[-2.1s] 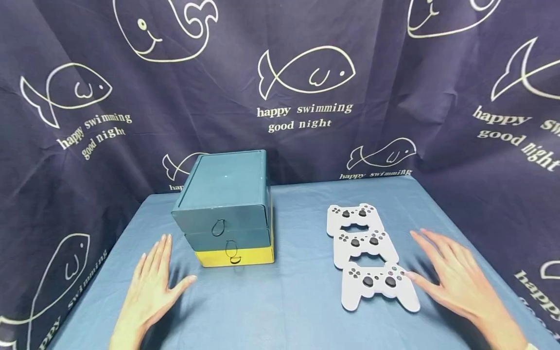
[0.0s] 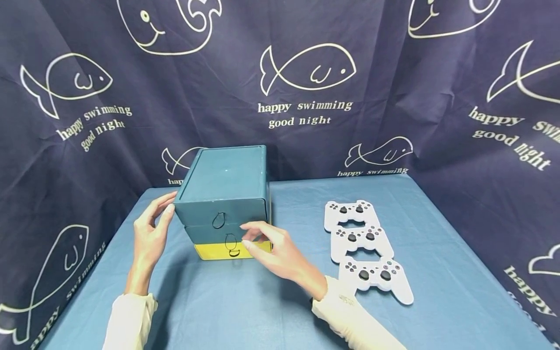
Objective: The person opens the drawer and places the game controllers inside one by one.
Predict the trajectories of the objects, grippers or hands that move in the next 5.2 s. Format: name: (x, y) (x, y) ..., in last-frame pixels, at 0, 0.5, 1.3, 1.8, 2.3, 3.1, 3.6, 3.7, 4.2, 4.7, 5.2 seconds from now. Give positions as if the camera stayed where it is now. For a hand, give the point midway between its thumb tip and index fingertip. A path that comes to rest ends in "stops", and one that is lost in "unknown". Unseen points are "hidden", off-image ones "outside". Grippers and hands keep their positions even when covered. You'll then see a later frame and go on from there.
teal plastic drawer with loop pull: (221, 214) (221, 214) (222, 212) (222, 213) (221, 214) (221, 219) (221, 220) (221, 221) (217, 226) (215, 235) (212, 245)
right hand: (248, 238) (224, 229) (217, 227) (217, 227) (217, 228) (216, 236) (216, 238) (216, 238) (214, 245) (212, 254) (210, 266)

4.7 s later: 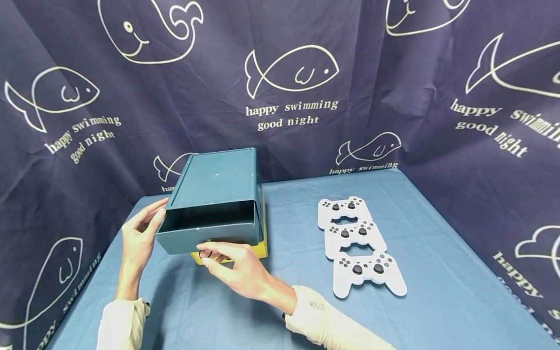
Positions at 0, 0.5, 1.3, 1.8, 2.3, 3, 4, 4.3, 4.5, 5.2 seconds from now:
teal plastic drawer with loop pull: (208, 238) (205, 249) (204, 260) (203, 264) (202, 269) stops
right hand: (205, 257) (202, 269) (201, 282) (201, 288) (201, 294) (210, 302) (329, 236) (358, 221) (371, 213) (373, 204)

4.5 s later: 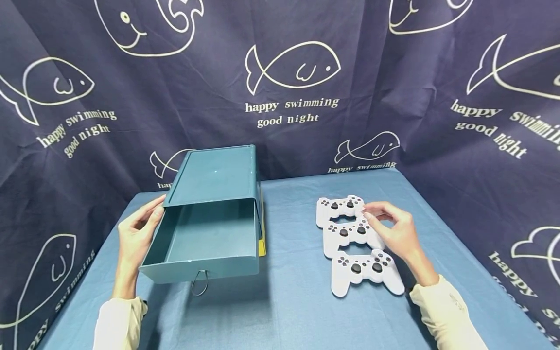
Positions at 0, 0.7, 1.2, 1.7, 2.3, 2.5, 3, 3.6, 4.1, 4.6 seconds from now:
right hand: (371, 213) (372, 203) (372, 203) (369, 204) (365, 205) (364, 205) (363, 207) (363, 206) (365, 203) (369, 200)

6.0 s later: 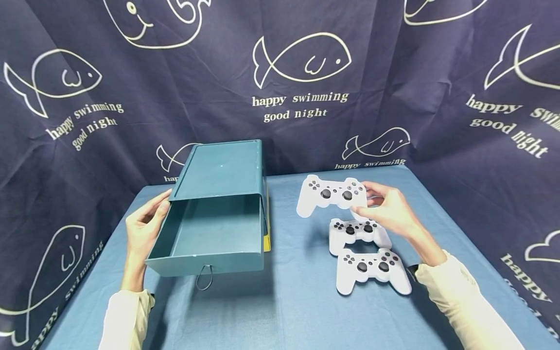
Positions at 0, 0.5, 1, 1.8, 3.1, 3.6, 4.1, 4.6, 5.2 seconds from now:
white game controller: (336, 193) (325, 193) (305, 194) (266, 197) (224, 208) (213, 217) (214, 221) (216, 222) (213, 230)
right hand: (362, 195) (352, 195) (333, 195) (298, 200) (256, 206) (243, 217) (241, 223) (243, 223) (236, 219)

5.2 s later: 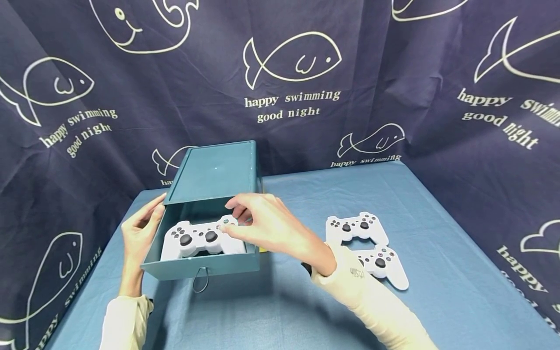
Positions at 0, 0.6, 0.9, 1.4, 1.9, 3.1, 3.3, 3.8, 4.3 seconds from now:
teal plastic drawer with loop pull: (201, 265) (201, 265) (201, 265) (201, 265) (201, 266) (204, 249) (205, 241) (209, 229) (210, 221)
right hand: (229, 220) (231, 257) (220, 291) (205, 292) (199, 291) (200, 272) (202, 263) (205, 249) (207, 240)

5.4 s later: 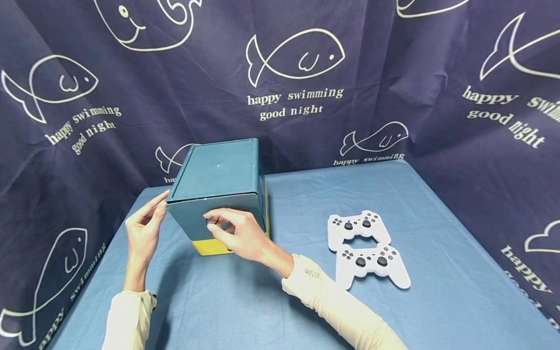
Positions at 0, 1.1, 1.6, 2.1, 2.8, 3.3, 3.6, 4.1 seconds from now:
right hand: (211, 224) (211, 221) (216, 224) (233, 234) (226, 242) (224, 242) stops

